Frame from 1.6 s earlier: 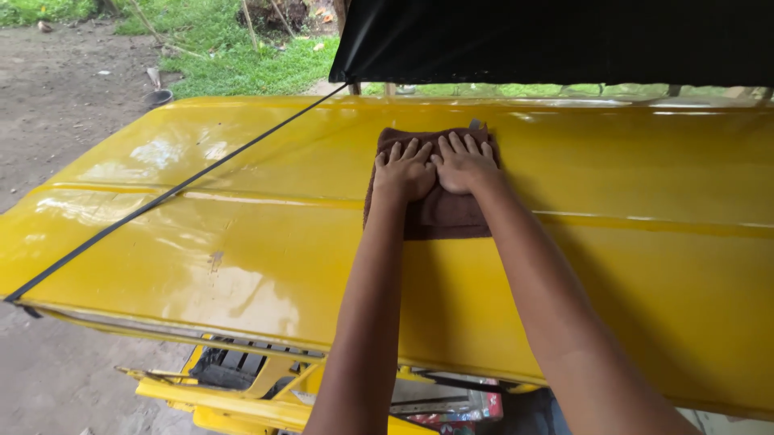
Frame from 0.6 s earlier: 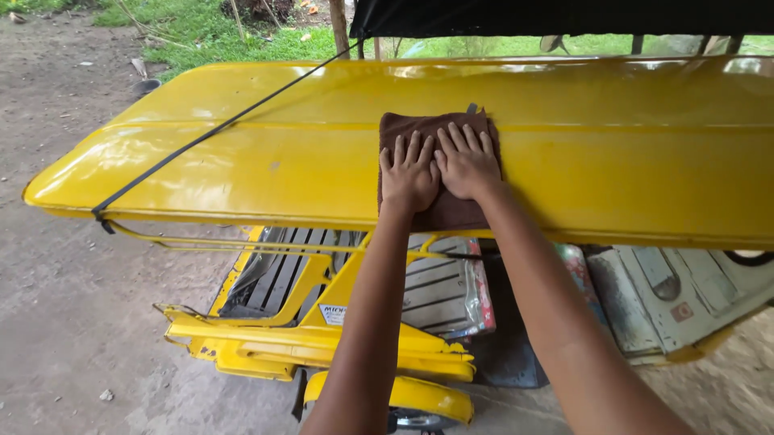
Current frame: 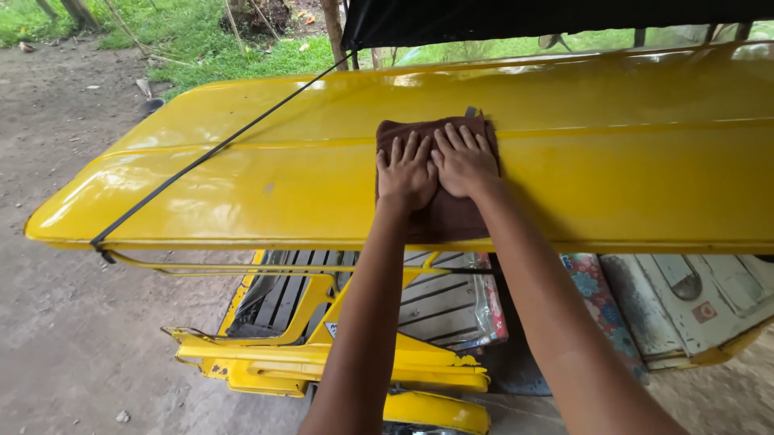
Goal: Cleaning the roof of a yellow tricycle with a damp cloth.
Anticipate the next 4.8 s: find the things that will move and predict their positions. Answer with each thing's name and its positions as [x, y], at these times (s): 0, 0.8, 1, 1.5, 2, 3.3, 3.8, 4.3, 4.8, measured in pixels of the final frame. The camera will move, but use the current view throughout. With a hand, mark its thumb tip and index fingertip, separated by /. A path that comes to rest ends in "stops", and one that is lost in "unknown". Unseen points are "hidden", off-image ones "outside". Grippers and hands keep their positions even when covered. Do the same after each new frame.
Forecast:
brown cloth: [438, 179] [446, 108] [447, 107] [447, 140] [438, 203] [445, 118] [434, 116] [430, 159] [427, 201]
left hand: [432, 160]/[425, 133] [441, 91]/[429, 76] [441, 90]/[431, 75] [439, 126]/[427, 109] [433, 203]/[422, 169] [440, 102]/[431, 87] [429, 105]/[426, 83] [426, 149]/[418, 128] [423, 206]/[415, 174]
right hand: [434, 153]/[439, 129] [440, 86]/[444, 71] [442, 86]/[446, 70] [442, 117]/[446, 101] [436, 194]/[441, 162] [442, 97]/[447, 80] [431, 98]/[438, 81] [425, 138]/[432, 120] [427, 194]/[431, 163]

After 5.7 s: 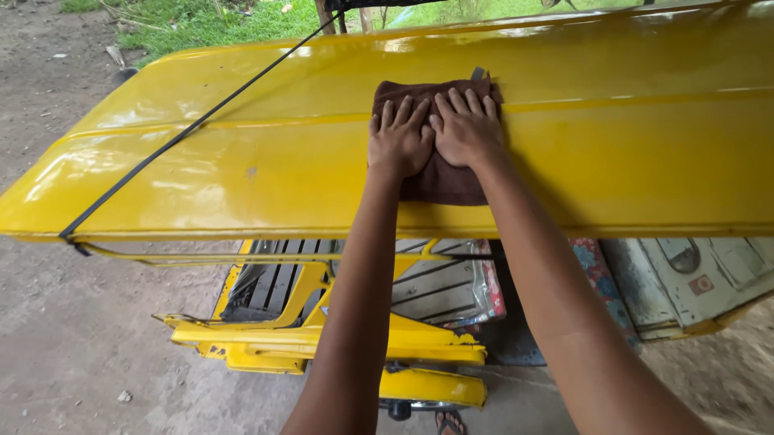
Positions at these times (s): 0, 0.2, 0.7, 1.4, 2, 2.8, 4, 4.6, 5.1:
brown cloth: [435, 141] [437, 112] [435, 73] [437, 112] [430, 170] [435, 125] [428, 117] [426, 180] [407, 192]
left hand: [429, 127]/[425, 99] [430, 95]/[426, 74] [432, 60]/[423, 42] [433, 103]/[416, 77] [427, 178]/[414, 141] [428, 110]/[414, 88] [425, 110]/[407, 90] [421, 194]/[405, 159] [386, 185]/[360, 162]
right hand: [434, 118]/[440, 94] [433, 87]/[439, 71] [431, 54]/[434, 34] [431, 90]/[437, 71] [431, 166]/[438, 132] [428, 100]/[434, 82] [424, 97]/[427, 79] [424, 173]/[430, 141] [411, 168]/[413, 158]

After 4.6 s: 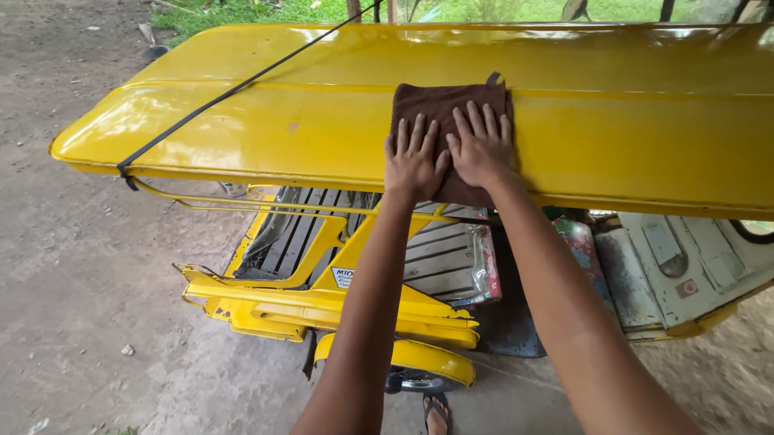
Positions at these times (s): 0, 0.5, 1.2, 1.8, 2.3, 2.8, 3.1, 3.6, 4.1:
brown cloth: [451, 143] [434, 150] [329, 213] [259, 370] [120, 392] [54, 303] [7, 265] outside outside
left hand: [446, 154]/[433, 121] [416, 139]/[394, 116] [316, 193]/[296, 180] [228, 333]/[215, 310] [65, 406]/[46, 372] outside outside outside outside
right hand: [450, 137]/[457, 108] [439, 128]/[442, 120] [323, 185]/[315, 173] [255, 314]/[199, 319] [194, 337]/[172, 332] [129, 262]/[99, 265] [65, 233]/[61, 226] [9, 218]/outside outside

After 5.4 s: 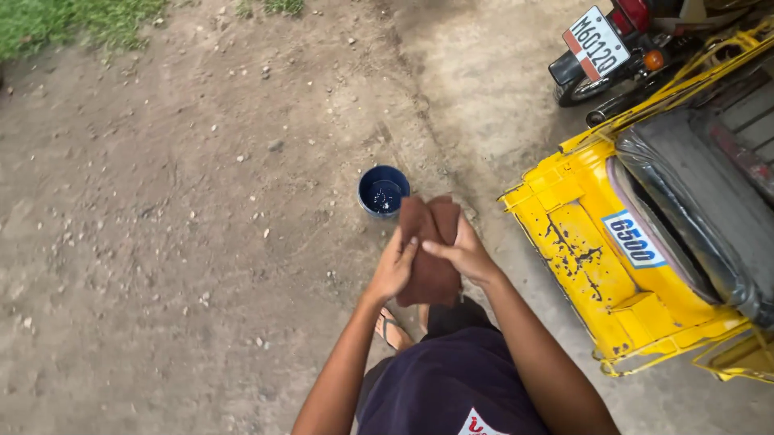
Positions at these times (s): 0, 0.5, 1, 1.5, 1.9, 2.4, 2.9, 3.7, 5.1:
brown cloth: [428, 249] [419, 255] [411, 265] [402, 259] [393, 268] [385, 254] [382, 236] [334, 409] outside
left hand: [415, 237]/[415, 217] [412, 285]/[415, 268] [396, 265]/[398, 257] [389, 267]/[388, 258] [388, 277]/[388, 270] [372, 264]/[371, 256] [378, 256]/[384, 232] outside/[387, 415] outside
right hand: [426, 243]/[433, 205] [427, 242]/[433, 222] [417, 269]/[422, 262] [404, 258]/[409, 255] [399, 265]/[404, 261] [387, 252]/[392, 252] [382, 238]/[388, 234] [357, 399]/[387, 396] unknown

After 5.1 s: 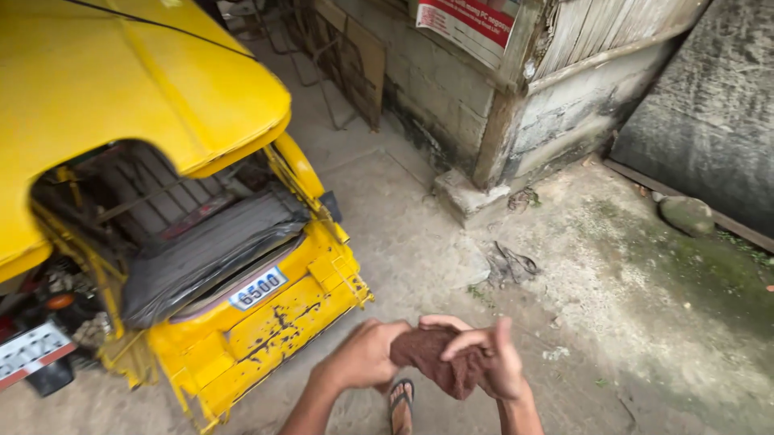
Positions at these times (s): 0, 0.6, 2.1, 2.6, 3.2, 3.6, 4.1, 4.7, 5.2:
brown cloth: [438, 356] [459, 211] [394, 79] [370, 59] [346, 54] [310, 34] [270, 27] [247, 11] [228, 7]
left hand: [409, 362]/[415, 348] [452, 181]/[461, 174] [406, 91]/[398, 96] [372, 67]/[370, 67] [336, 36]/[335, 28] [300, 31]/[298, 21] [277, 32]/[273, 36] [254, 11]/[257, 14] [226, 6]/outside
right hand: [517, 319]/[454, 361] [475, 204]/[456, 200] [396, 72]/[389, 65] [377, 56]/[369, 47] [354, 67]/[346, 70] [317, 42]/[314, 44] [277, 25]/[267, 21] [244, 15]/[236, 5] [239, 16]/[222, 8]

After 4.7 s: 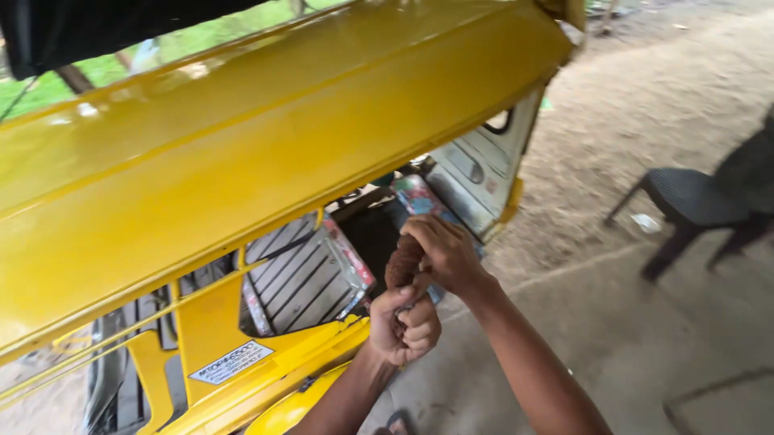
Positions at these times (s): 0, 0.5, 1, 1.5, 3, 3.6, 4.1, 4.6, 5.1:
brown cloth: [404, 266] [371, 215] [354, 166] [354, 159] [357, 160] [346, 149] [356, 136] [352, 132] [341, 110]
left hand: [405, 288]/[406, 298] [346, 216]/[338, 186] [335, 171]/[315, 118] [331, 167]/[338, 134] [341, 160]/[329, 139] [316, 130]/[315, 109] [333, 131]/[309, 127] [295, 103]/[303, 99] [249, 74]/[247, 87]
right hand: [412, 254]/[408, 228] [395, 244]/[390, 196] [375, 159]/[361, 146] [370, 150]/[359, 136] [369, 138]/[368, 115] [367, 120]/[369, 134] [374, 115]/[357, 110] [390, 85]/[399, 118] [398, 46]/[396, 44]

